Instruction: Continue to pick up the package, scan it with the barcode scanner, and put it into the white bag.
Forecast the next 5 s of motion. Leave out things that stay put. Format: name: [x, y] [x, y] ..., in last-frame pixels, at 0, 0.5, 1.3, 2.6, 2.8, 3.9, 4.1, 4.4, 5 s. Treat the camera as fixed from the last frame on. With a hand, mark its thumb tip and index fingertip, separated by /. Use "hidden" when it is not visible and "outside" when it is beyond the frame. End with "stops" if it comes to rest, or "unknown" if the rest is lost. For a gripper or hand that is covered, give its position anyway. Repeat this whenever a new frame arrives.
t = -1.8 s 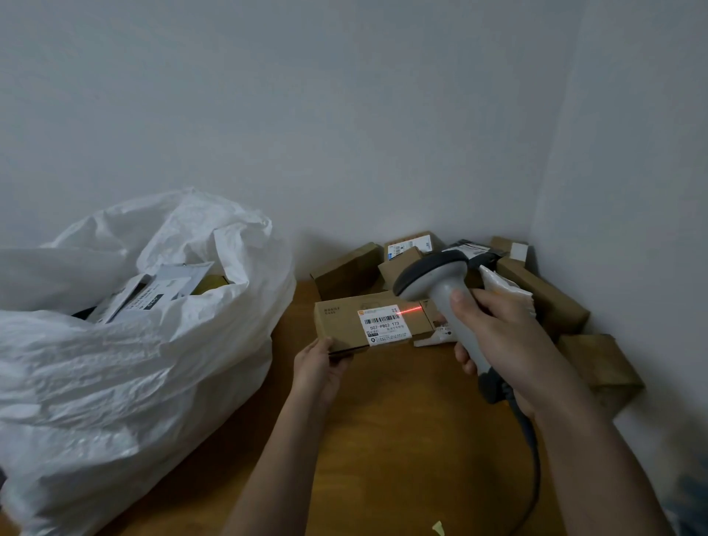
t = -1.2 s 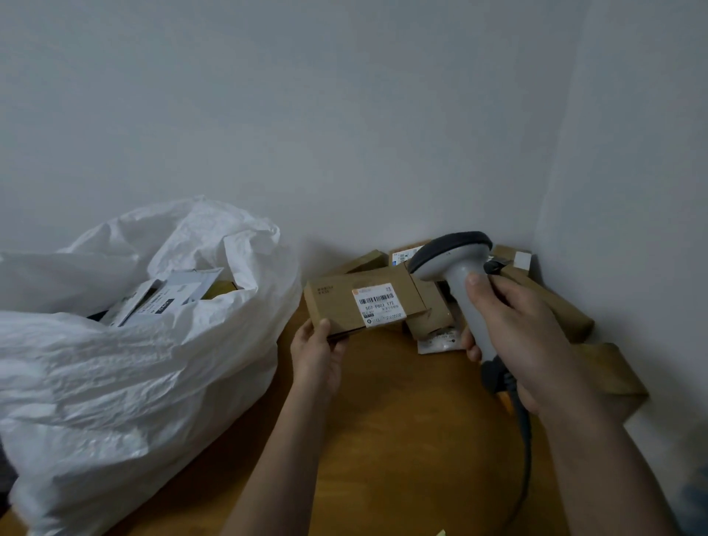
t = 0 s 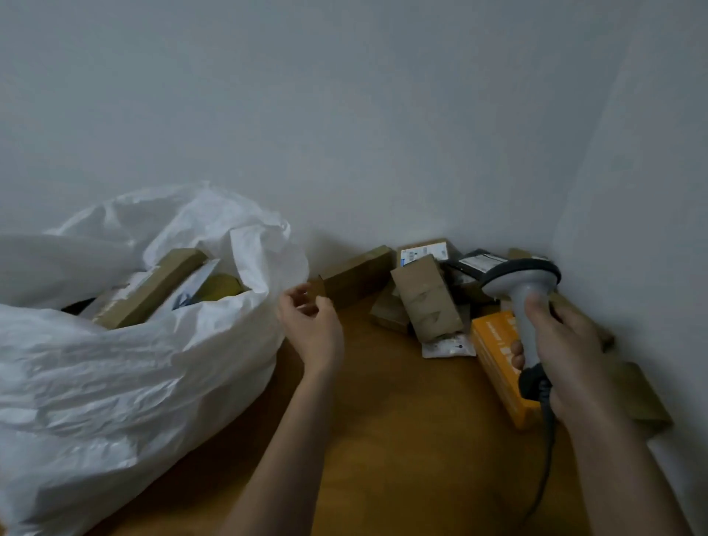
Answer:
gray barcode scanner: [529, 306] [597, 309] [586, 319] [526, 329] [527, 319] [497, 319] [497, 316] [504, 311] [447, 288]
orange box: [507, 365] [507, 365] [465, 379] [403, 315] [430, 354] [373, 344] [373, 344] [371, 340] [287, 183]
left hand: [316, 298]/[306, 285] [512, 370]/[505, 345] [488, 401]/[443, 351] [444, 356]/[401, 341] [394, 377]/[338, 301] [388, 369]/[375, 376] [389, 368]/[373, 376] [386, 363]/[368, 376] [292, 244]/[206, 195]
right hand: [528, 288]/[516, 304] [601, 295]/[584, 307] [588, 306]/[575, 318] [474, 333]/[517, 319] [465, 358]/[522, 310] [495, 313]/[480, 331] [499, 311]/[479, 325] [507, 305]/[484, 324] [448, 274]/[432, 292]

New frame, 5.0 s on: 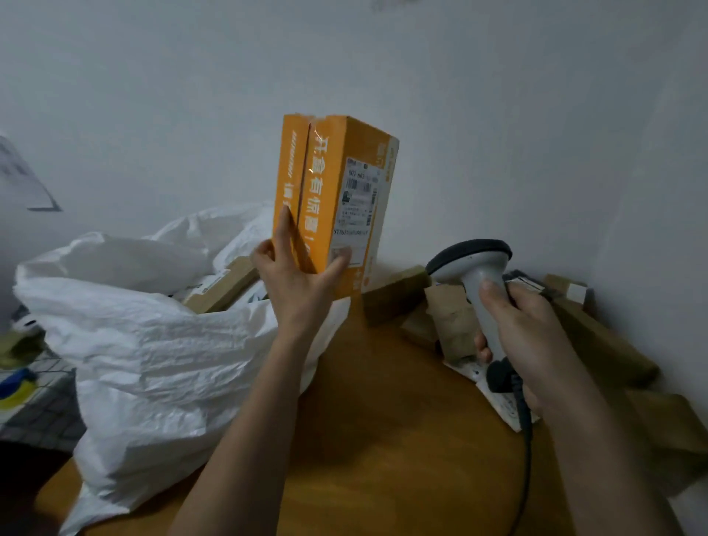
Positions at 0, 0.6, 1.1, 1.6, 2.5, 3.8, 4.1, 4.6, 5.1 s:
gray barcode scanner: [481, 290] [419, 298] [486, 296] [585, 319] [593, 344] [517, 328] [529, 318] [493, 343] [507, 336]
orange box: [334, 204] [205, 263] [191, 271] stops
white mailer with yellow mark: [534, 360] [534, 360] [534, 360] [534, 360] [507, 362] [450, 363] [428, 371] [430, 350] [417, 337]
left hand: [349, 249]/[285, 208] [228, 279]/[215, 282] [336, 279]/[326, 270] [473, 358]/[476, 349] [485, 371]/[462, 356] [425, 354]/[428, 352] [408, 351]/[420, 350] [400, 325]/[369, 298] [404, 356]/[406, 349]
right hand: [482, 277]/[468, 294] [417, 287]/[409, 310] [486, 286]/[474, 304] [587, 308]/[573, 328] [574, 341]/[582, 347] [487, 340]/[519, 318] [487, 333]/[528, 308] [467, 356]/[497, 330] [490, 335]/[501, 335]

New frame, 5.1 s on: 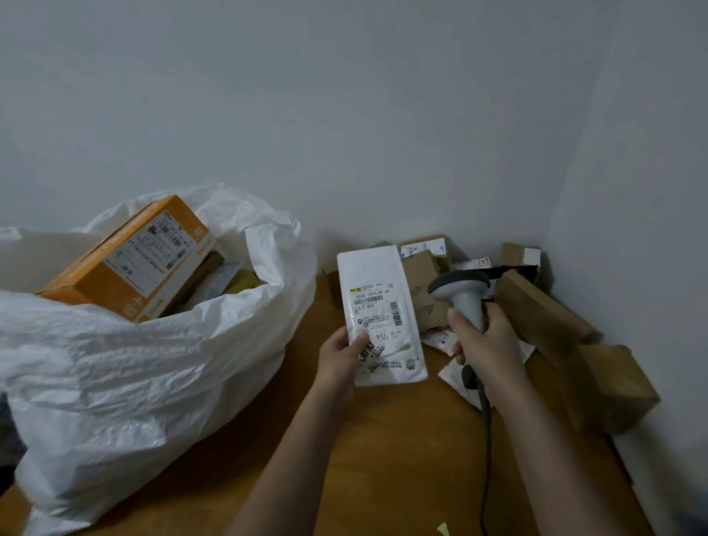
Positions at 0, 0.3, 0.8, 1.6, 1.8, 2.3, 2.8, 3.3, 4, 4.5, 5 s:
gray barcode scanner: [467, 307] [443, 290] [445, 273] [418, 269] [413, 269] [390, 277] [439, 276] [526, 287] [549, 305] [499, 308] [457, 315]
white mailer with yellow mark: [382, 315] [366, 310] [360, 309] [354, 306] [329, 273] [203, 220] [235, 254] stops
white mailer with black 010 mark: [467, 376] [467, 376] [467, 376] [467, 376] [467, 376] [467, 376] [467, 376] [467, 376] [490, 370] [448, 369] [412, 365]
left hand: [367, 336]/[370, 328] [355, 335]/[359, 324] [350, 332]/[351, 322] [343, 331]/[347, 318] [316, 303]/[294, 278] [181, 261]/[177, 233] [258, 276]/[262, 264] [408, 313]/[413, 304] [458, 390]/[455, 389] [411, 321]/[424, 322] [381, 298]/[350, 279]
right hand: [450, 307]/[461, 307] [448, 284]/[436, 291] [447, 268]/[430, 281] [420, 264]/[407, 276] [414, 260]/[400, 278] [389, 267]/[377, 283] [440, 265]/[425, 280] [528, 277]/[513, 292] [551, 297]/[540, 307] [470, 319]/[494, 306] [431, 334]/[452, 318]

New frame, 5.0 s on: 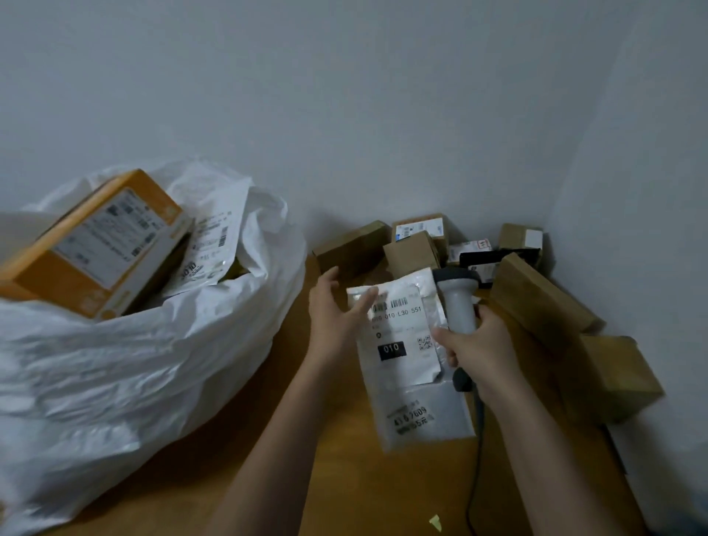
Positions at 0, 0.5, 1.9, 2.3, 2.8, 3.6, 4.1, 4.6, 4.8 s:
gray barcode scanner: [458, 307] [446, 303] [432, 281] [433, 285] [445, 272] [367, 217] [296, 259] [378, 258] [456, 251]
white mailer with black 010 mark: [407, 359] [371, 340] [353, 341] [363, 305] [354, 289] [281, 206] [137, 271] [111, 279] [111, 279]
left hand: [375, 289]/[340, 266] [354, 342]/[356, 332] [337, 338]/[337, 347] [334, 326]/[340, 333] [332, 316]/[336, 317] [233, 248]/[246, 259] [53, 287]/[69, 282] [239, 263]/[228, 233] [315, 267]/[315, 246]
right hand: [429, 329]/[452, 310] [442, 289]/[434, 307] [438, 267]/[415, 299] [436, 272]/[419, 300] [452, 262]/[427, 292] [376, 206]/[354, 235] [297, 249]/[287, 272] [384, 248]/[367, 264] [462, 242]/[440, 265]

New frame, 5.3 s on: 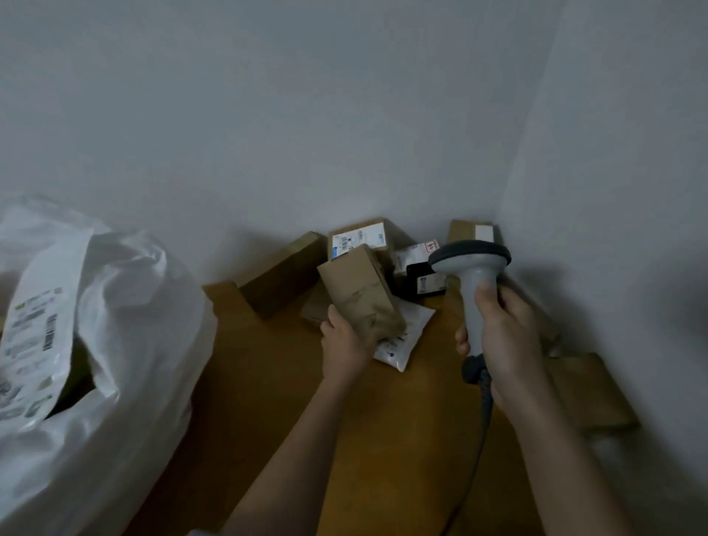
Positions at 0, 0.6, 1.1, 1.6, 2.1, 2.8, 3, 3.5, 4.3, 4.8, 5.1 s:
gray barcode scanner: [477, 287] [480, 292] [461, 336] [443, 397] [459, 414] [379, 515] outside outside outside [310, 462] [320, 413]
brown box with 060 label: [361, 293] [360, 292] [372, 342] [339, 366] [336, 431] [316, 394] [317, 388] [320, 374] [278, 326] outside [6, 349]
left hand: [380, 326]/[330, 304] [396, 309]/[340, 300] [340, 352]/[377, 339] [338, 453]/[348, 403] [227, 479]/[254, 438] [264, 480]/[266, 468] [265, 479]/[264, 466] [271, 470]/[264, 454] [196, 440]/[204, 423] outside outside
right hand: [480, 278]/[460, 297] [483, 288]/[470, 299] [429, 342]/[451, 338] [400, 416]/[439, 380] [421, 470]/[462, 385] [378, 511]/[351, 510] outside outside outside/[309, 528] [323, 439]/[291, 460] [329, 391]/[305, 411]

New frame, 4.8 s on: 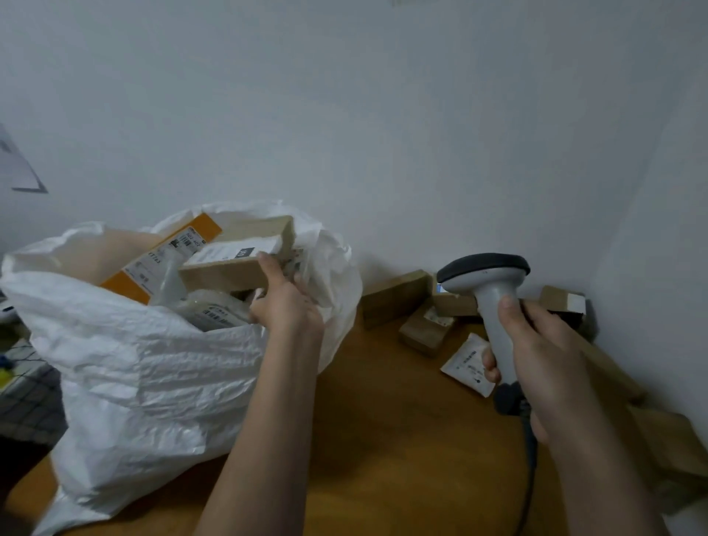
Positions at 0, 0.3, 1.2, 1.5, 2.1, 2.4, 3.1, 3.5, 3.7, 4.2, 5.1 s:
gray barcode scanner: [496, 305] [491, 302] [564, 293] [551, 297] [563, 308] [572, 308] [571, 307] [587, 304] [580, 295] [447, 316] [329, 236]
brown box with 060 label: [240, 256] [263, 276] [263, 276] [263, 276] [263, 276] [263, 276] [263, 276] [263, 276] [263, 276] hidden hidden
small brown box with blue-marked label: [454, 298] [454, 298] [454, 298] [462, 285] [464, 306] [466, 332] [464, 330] [455, 324] [447, 315] [286, 221] [218, 271]
left hand: [265, 253]/[268, 277] [295, 263]/[274, 285] [455, 307]/[443, 312] [469, 294]/[449, 303] [472, 305]/[472, 324] [469, 332]/[461, 349] [458, 344]/[447, 345] [450, 341]/[436, 341] [442, 331]/[425, 331] [262, 227]/[237, 210] [220, 277]/[232, 248]
right hand: [507, 292]/[484, 306] [500, 289]/[481, 302] [564, 284]/[551, 297] [549, 290]/[542, 299] [562, 302]/[555, 307] [569, 301]/[560, 311] [578, 298]/[561, 311] [594, 294]/[569, 307] [576, 287]/[562, 299] [414, 330]/[418, 321] [289, 259]/[315, 239]

